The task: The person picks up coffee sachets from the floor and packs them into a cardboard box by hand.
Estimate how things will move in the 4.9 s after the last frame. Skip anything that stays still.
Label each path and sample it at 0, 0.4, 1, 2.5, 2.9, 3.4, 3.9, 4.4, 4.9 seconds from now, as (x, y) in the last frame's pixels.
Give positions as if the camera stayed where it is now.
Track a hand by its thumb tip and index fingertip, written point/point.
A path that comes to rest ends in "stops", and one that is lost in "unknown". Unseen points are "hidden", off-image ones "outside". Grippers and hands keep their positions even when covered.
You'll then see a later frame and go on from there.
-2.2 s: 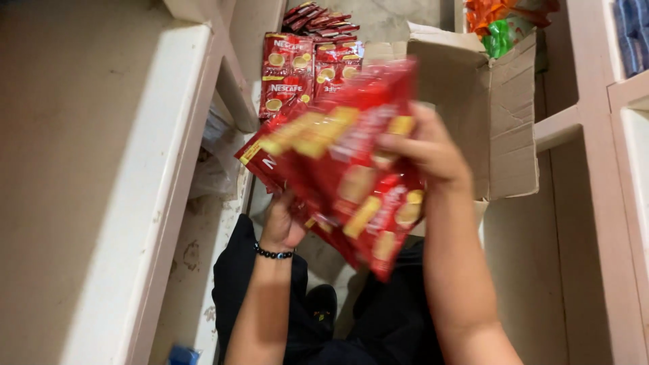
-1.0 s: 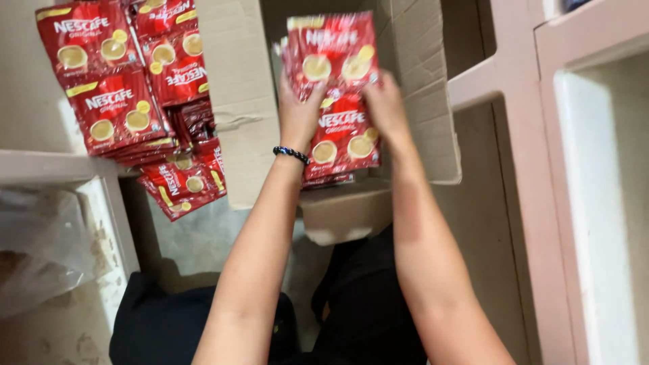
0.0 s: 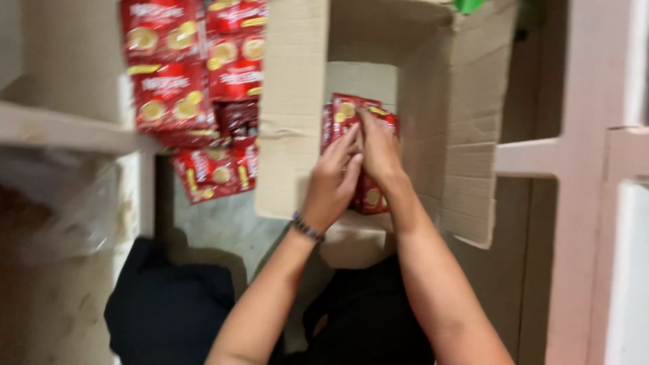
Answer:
bundle of red Nescafe sachets: (367, 152) (384, 155) stops
bundle of red Nescafe sachets: (218, 170) (214, 173) (223, 178) (222, 254) (184, 273) (363, 196) (394, 162) (367, 149) (363, 162)
left hand: (355, 157)/(349, 123) (182, 184)/(183, 176) (249, 205)/(258, 203) (185, 267)/(182, 245) (165, 297)/(162, 263) (354, 260)/(309, 187) (371, 165)/(361, 136) (375, 179)/(362, 152) (202, 154)/(202, 146)
right hand: (360, 133)/(358, 114) (244, 196)/(234, 189) (260, 153)/(252, 134) (191, 213)/(206, 196) (217, 257)/(215, 193) (411, 165)/(419, 116) (414, 142)/(419, 122) (376, 163)/(385, 141) (269, 150)/(265, 133)

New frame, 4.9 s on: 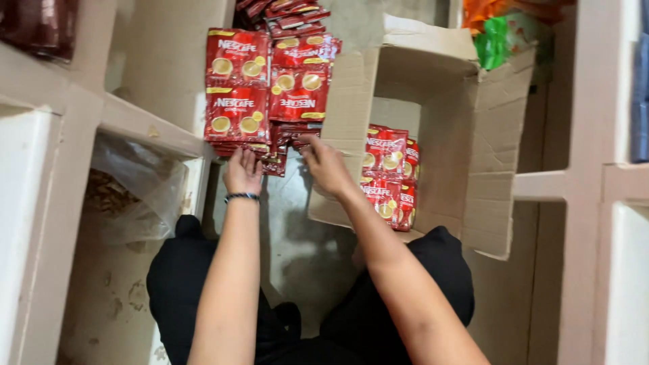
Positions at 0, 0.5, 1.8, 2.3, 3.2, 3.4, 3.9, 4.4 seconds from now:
bundle of red Nescafe sachets: (237, 84) (241, 87) (333, 150) (424, 140) (397, 168) stops
bundle of red Nescafe sachets: hidden hidden (253, 84) (253, 84) (253, 84) (253, 84) (253, 84) (243, 95)
left hand: (237, 152)/(238, 145) (233, 140)/(237, 143) (319, 206)/(284, 166) (409, 155)/(397, 119) (345, 149)/(346, 136) (271, 149)/(267, 141) (241, 137)/(243, 146) (248, 141)/(238, 147)
right hand: (304, 152)/(302, 137) (263, 133)/(278, 131) (384, 156)/(380, 122) (451, 139)/(457, 124) (389, 104)/(396, 88) (329, 119)/(324, 109) (279, 160)/(275, 152) (268, 173)/(262, 163)

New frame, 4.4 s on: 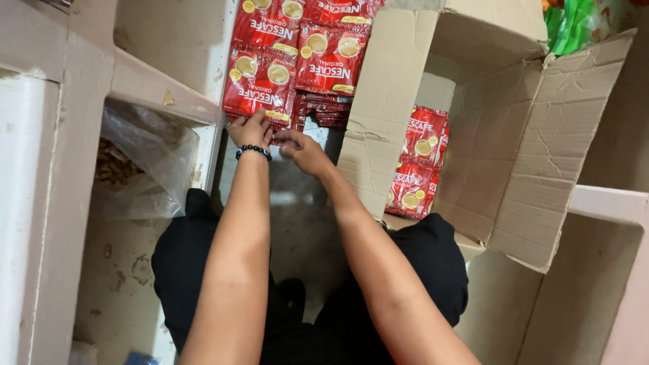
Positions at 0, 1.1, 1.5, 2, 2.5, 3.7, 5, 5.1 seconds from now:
bundle of red Nescafe sachets: (266, 55) (261, 92) (276, 130) (333, 152) (479, 150) (459, 154) stops
bundle of red Nescafe sachets: hidden hidden (280, 40) (280, 40) (280, 40) (280, 40) (270, 142) (280, 156)
left hand: (262, 108)/(249, 113) (247, 143)/(254, 140) (250, 183)/(263, 179) (302, 159)/(290, 130) (474, 141)/(468, 113) (272, 111)/(267, 103) (241, 198)/(276, 186) (225, 196)/(262, 166)
right hand: (282, 149)/(277, 136) (279, 148)/(281, 150) (286, 150)/(295, 125) (363, 158)/(356, 116) (512, 146)/(514, 133) (348, 105)/(346, 88) (281, 150)/(290, 107) (300, 162)/(303, 113)

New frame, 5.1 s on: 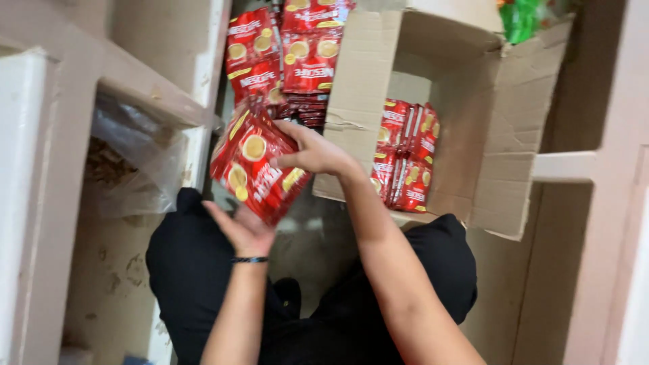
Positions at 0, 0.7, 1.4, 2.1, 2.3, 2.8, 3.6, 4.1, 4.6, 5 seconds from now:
bundle of red Nescafe sachets: (259, 162) (437, 138) (398, 142) (419, 154) stops
bundle of red Nescafe sachets: (253, 61) (253, 61) (253, 61) (253, 61) (252, 65) (249, 90) (258, 188) (488, 174) (487, 150) (491, 167)
left hand: (208, 203)/(243, 174) (435, 120)/(417, 109) (400, 163)/(372, 142) (261, 132)/(264, 131) (260, 121)/(266, 124) (252, 138)/(249, 136) (228, 194)/(237, 171) (460, 181)/(448, 145) (463, 192)/(449, 156) (448, 172)/(444, 138)
right hand: (274, 164)/(274, 120) (482, 117)/(480, 111) (403, 160)/(434, 144) (299, 129)/(298, 114) (290, 139)/(291, 125) (291, 134)/(301, 132) (283, 195)/(289, 137) (513, 139)/(501, 117) (456, 166)/(461, 160) (463, 127)/(471, 106)

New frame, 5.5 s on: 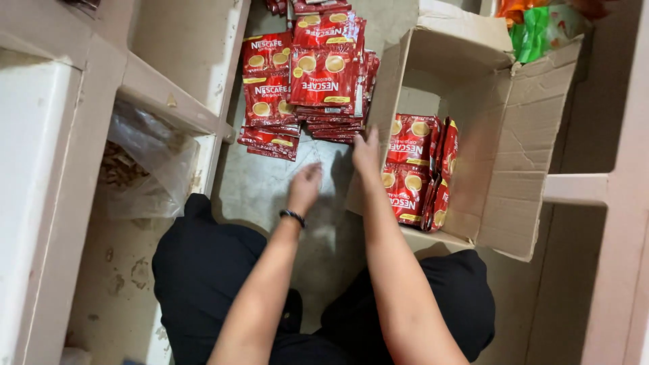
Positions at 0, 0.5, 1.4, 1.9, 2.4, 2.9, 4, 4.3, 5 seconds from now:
bundle of red Nescafe sachets: (323, 57) (322, 65) (287, 114) (275, 124) (268, 170) (396, 140) (391, 165) (385, 163) (385, 163)
bundle of red Nescafe sachets: (268, 79) (268, 79) (268, 79) (268, 79) (268, 79) (268, 79) (268, 79) (268, 79) (249, 80)
left hand: (320, 171)/(319, 165) (304, 87)/(297, 81) (298, 151)/(294, 145) (271, 138)/(278, 140) (246, 162)/(261, 152) (390, 179)/(357, 128) (396, 217)/(393, 171) (394, 210)/(390, 169) (238, 122)/(224, 120)
right hand: (356, 134)/(374, 120) (340, 120)/(350, 98) (317, 149)/(336, 129) (303, 156)/(309, 154) (289, 180)/(290, 155) (437, 141)/(436, 114) (399, 178)/(425, 156) (400, 149)/(426, 115) (273, 146)/(272, 136)

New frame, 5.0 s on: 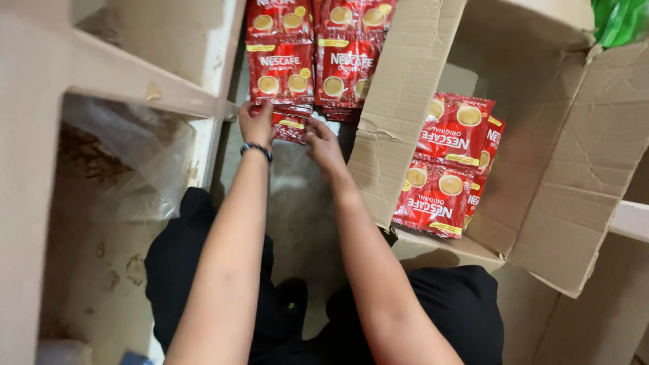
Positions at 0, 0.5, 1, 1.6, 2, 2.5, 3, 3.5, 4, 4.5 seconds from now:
bundle of red Nescafe sachets: (280, 46) (271, 71) (266, 117) (279, 165) (503, 170) (491, 182) (494, 193) stops
bundle of red Nescafe sachets: hidden hidden (280, 40) (280, 40) (280, 40) (280, 40) (280, 40) (297, 58) (297, 107) (289, 162)
left hand: (268, 100)/(251, 96) (262, 128)/(261, 125) (261, 176)/(261, 174) (251, 172)/(235, 132) (481, 201)/(483, 155) (468, 215)/(476, 178) (256, 121)/(257, 113) (271, 115)/(251, 98) (286, 154)/(272, 162) (291, 195)/(268, 182)
right hand: (307, 133)/(305, 119) (313, 137)/(320, 131) (296, 154)/(308, 141) (325, 165)/(319, 155) (569, 183)/(608, 134) (473, 180)/(483, 167) (315, 126)/(310, 110) (317, 143)/(329, 123) (323, 146)/(340, 152) (306, 167)/(292, 177)

